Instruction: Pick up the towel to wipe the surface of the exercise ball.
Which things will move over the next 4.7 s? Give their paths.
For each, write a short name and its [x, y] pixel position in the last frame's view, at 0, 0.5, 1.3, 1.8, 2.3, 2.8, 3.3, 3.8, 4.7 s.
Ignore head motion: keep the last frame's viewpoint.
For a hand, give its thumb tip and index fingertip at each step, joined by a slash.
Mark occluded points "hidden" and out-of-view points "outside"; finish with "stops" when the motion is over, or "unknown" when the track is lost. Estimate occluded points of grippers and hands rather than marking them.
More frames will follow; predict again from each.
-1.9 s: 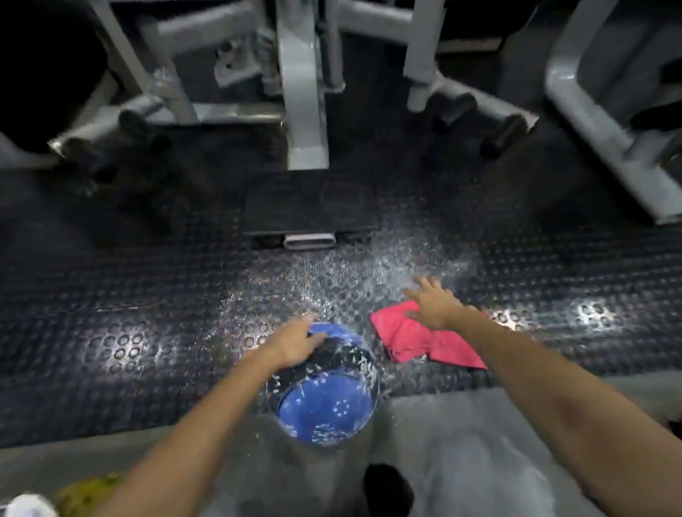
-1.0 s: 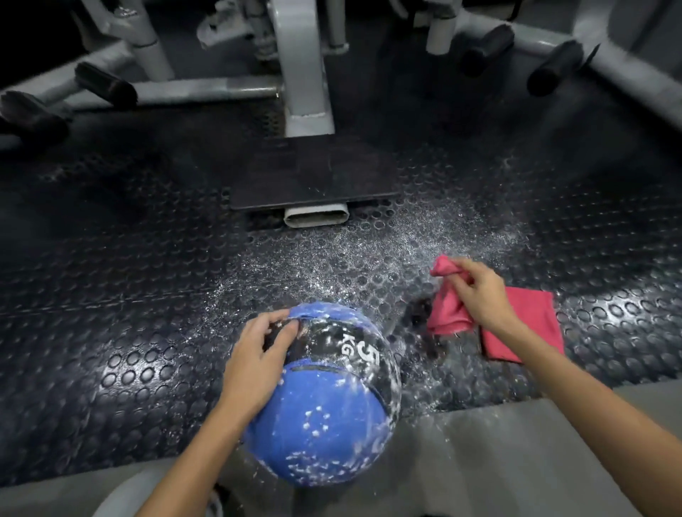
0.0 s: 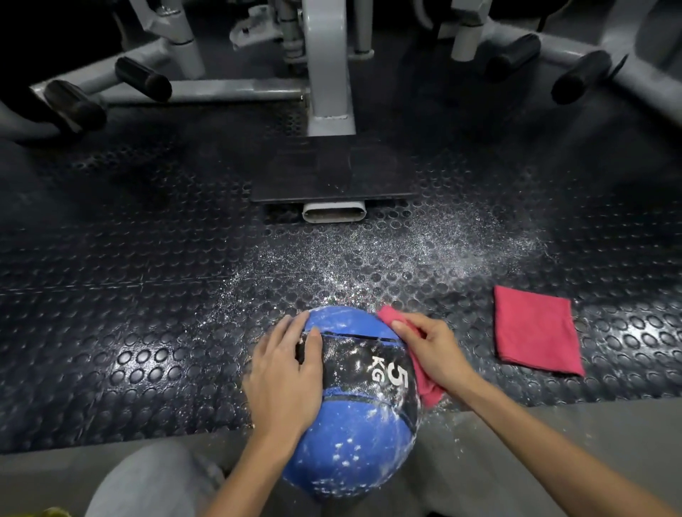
blue and black exercise ball: [341, 401] [342, 405] [358, 409] [330, 372] [287, 372] [283, 370] [272, 369] [278, 366] [279, 318]
pink towel: [416, 360] [352, 321] [447, 354] [409, 362] [370, 312] [300, 295] [346, 329] [363, 342] [309, 272]
left hand: [317, 329]/[309, 304] [308, 334]/[306, 303] [348, 328]/[323, 302] [339, 310]/[312, 288] [263, 293]/[260, 287] [259, 292]/[262, 280] [246, 286]/[254, 275] [256, 278]/[262, 269] [264, 247]/[268, 237]
right hand: [390, 322]/[378, 314] [342, 333]/[325, 320] [409, 313]/[403, 314] [385, 317]/[376, 308] [343, 282]/[330, 263] [284, 302]/[268, 298] [318, 289]/[308, 285] [337, 296]/[328, 292] [292, 293]/[283, 279]

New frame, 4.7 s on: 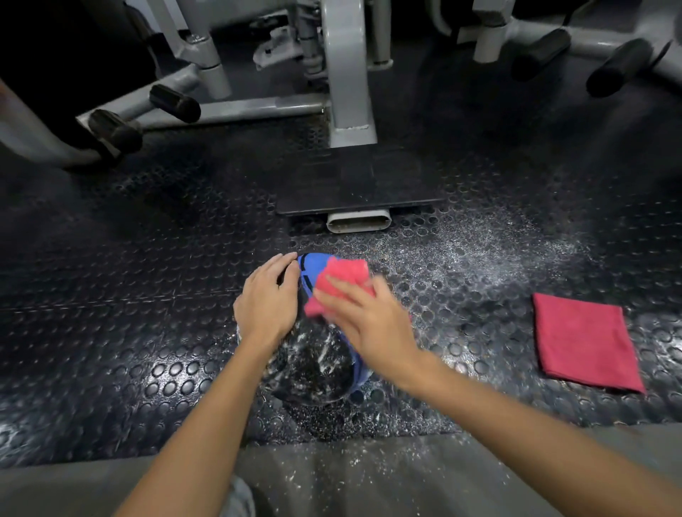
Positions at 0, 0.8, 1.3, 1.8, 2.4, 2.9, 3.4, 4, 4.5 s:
blue and black exercise ball: [309, 330] [314, 321] [317, 339] [336, 406] [347, 407] [356, 407] [381, 410] [398, 411] [397, 417]
pink towel: [339, 282] [343, 266] [362, 287] [356, 351] [423, 370] [429, 372] [447, 364] [422, 332] [454, 366]
left hand: [292, 259]/[295, 249] [295, 245]/[307, 244] [283, 284]/[255, 292] [276, 338]/[272, 325] [275, 343]/[285, 321] [286, 341]/[293, 316] [333, 338]/[337, 308] [373, 349]/[360, 305] [369, 366]/[345, 317]
right hand: [321, 305]/[311, 290] [320, 257]/[309, 250] [346, 294]/[337, 275] [340, 380]/[325, 371] [390, 317]/[377, 310] [395, 314]/[381, 307] [417, 326]/[400, 316] [406, 352]/[389, 345] [407, 316]/[395, 311]

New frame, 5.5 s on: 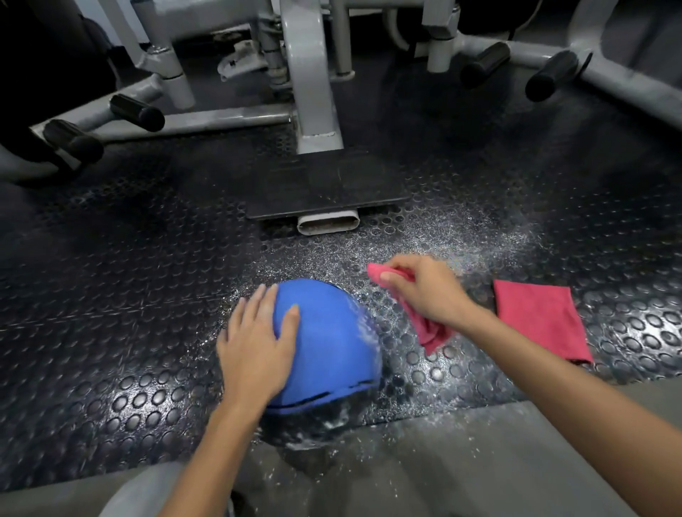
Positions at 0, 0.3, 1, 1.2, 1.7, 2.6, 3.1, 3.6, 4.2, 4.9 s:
blue and black exercise ball: [306, 362] [284, 361] [278, 347] [287, 345] [289, 340] [287, 328] [290, 329] [300, 343] [347, 354] [363, 355]
pink towel: [413, 311] [345, 316] [318, 309] [365, 321] [359, 315] [364, 305] [338, 311] [352, 288] [368, 305] [371, 279]
left hand: [295, 305]/[276, 283] [253, 306]/[253, 286] [254, 276]/[256, 269] [259, 273]/[258, 266] [256, 264]/[256, 262] [244, 261]/[251, 281] [242, 262]/[235, 266] [275, 288]/[256, 275] [313, 317]/[302, 284] [350, 316]/[338, 298]
right hand: [381, 272]/[380, 280] [313, 278]/[303, 278] [298, 307]/[284, 302] [341, 276]/[327, 273] [336, 276]/[325, 269] [334, 262]/[325, 266] [307, 275]/[294, 272] [329, 253]/[323, 237] [347, 285]/[328, 280] [367, 281]/[351, 277]

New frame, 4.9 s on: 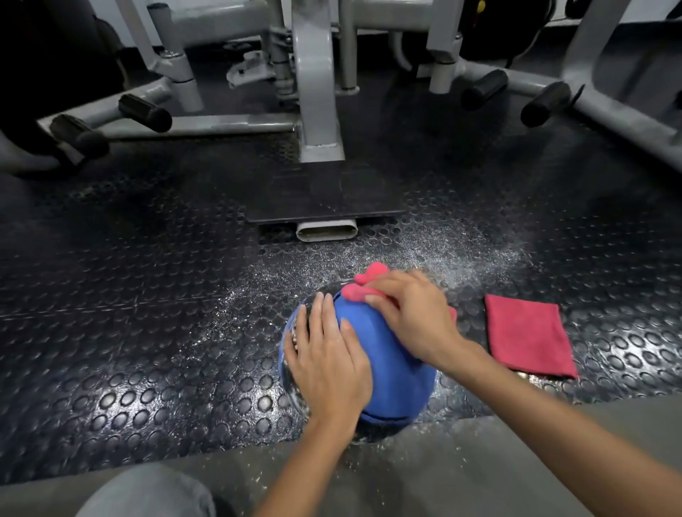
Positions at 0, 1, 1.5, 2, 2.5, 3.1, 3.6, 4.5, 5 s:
blue and black exercise ball: [358, 359] [358, 341] [359, 329] [366, 340] [366, 340] [348, 322] [323, 372] [373, 392] [355, 398]
pink towel: [370, 286] [374, 287] [387, 271] [401, 287] [352, 279] [398, 303] [404, 365] [436, 345] [445, 354]
left hand: [347, 321]/[336, 303] [318, 287]/[327, 269] [301, 258]/[329, 255] [317, 299]/[323, 272] [309, 292]/[313, 271] [294, 268]/[303, 261] [265, 294]/[260, 285] [342, 353]/[330, 323] [299, 351]/[299, 325]
right hand: [365, 288]/[350, 282] [364, 279]/[350, 278] [365, 242]/[359, 241] [373, 258]/[367, 256] [338, 265]/[331, 264] [393, 298]/[383, 296] [376, 322]/[365, 321] [403, 300]/[391, 295] [417, 310]/[411, 310]

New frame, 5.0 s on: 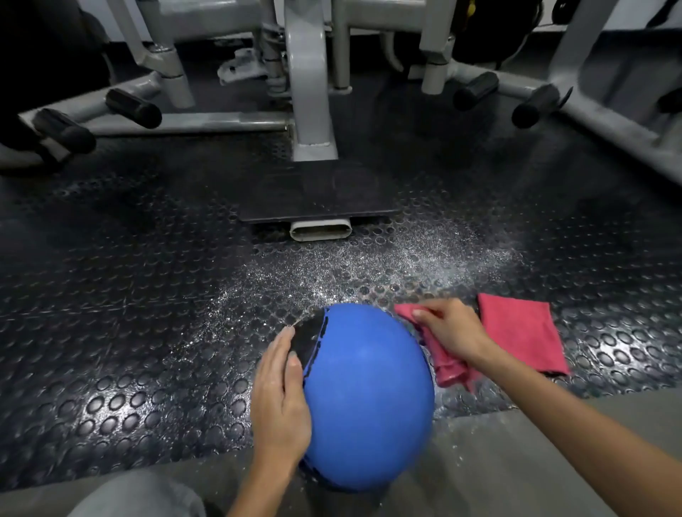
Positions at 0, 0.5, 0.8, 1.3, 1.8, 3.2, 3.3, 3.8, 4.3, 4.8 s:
blue and black exercise ball: [353, 397] [284, 372] [282, 376] [298, 389] [320, 359] [290, 314] [292, 315] [290, 313] [292, 309] [282, 306]
pink towel: [441, 352] [355, 331] [341, 323] [394, 335] [448, 325] [346, 292] [307, 282] [337, 294] [359, 306] [348, 297]
left hand: [296, 350]/[295, 324] [261, 298]/[254, 283] [245, 307]/[241, 293] [306, 335]/[299, 313] [319, 300]/[342, 284] [272, 241]/[274, 242] [273, 240]/[275, 241] [265, 239]/[268, 243] [255, 237]/[252, 243] [230, 252]/[231, 267]
right hand: [413, 308]/[406, 308] [327, 298]/[308, 293] [306, 279]/[303, 286] [365, 297]/[359, 295] [428, 284]/[424, 270] [328, 268]/[323, 256] [292, 298]/[283, 290] [321, 282]/[312, 273] [346, 271]/[339, 264] [334, 262]/[326, 257]

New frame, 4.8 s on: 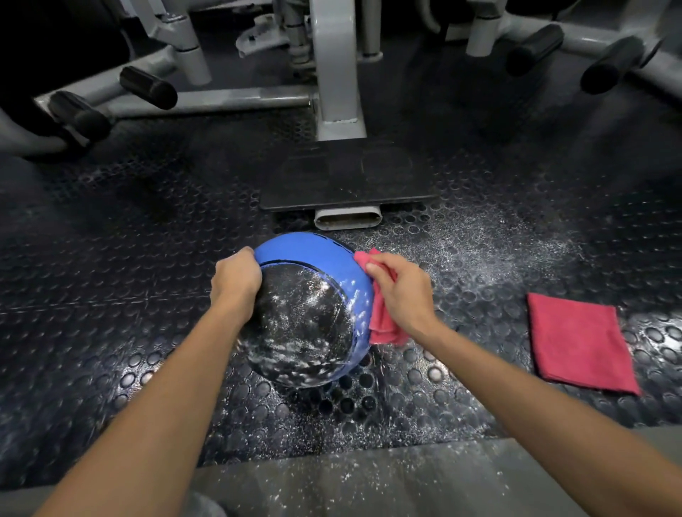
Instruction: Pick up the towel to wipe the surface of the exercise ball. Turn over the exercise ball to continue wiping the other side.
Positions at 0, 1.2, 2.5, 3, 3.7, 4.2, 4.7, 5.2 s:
blue and black exercise ball: [306, 309] [311, 437] [336, 431] [336, 438] [339, 442] [356, 451] [297, 392] [274, 377]
pink towel: [382, 304] [417, 420] [422, 397] [371, 353] [378, 349] [466, 378] [464, 356] [302, 301]
left hand: [249, 250]/[251, 266] [264, 329]/[283, 320] [293, 330]/[313, 346] [298, 334]/[301, 318] [308, 338]/[311, 320] [359, 346]/[355, 317] [318, 335]/[291, 297] [247, 314]/[245, 284]
right hand: [365, 263]/[356, 257] [372, 384]/[362, 382] [383, 336]/[373, 335] [363, 359]/[344, 354] [370, 351]/[353, 346] [452, 326]/[435, 329] [466, 301]/[449, 314] [293, 306]/[279, 290]

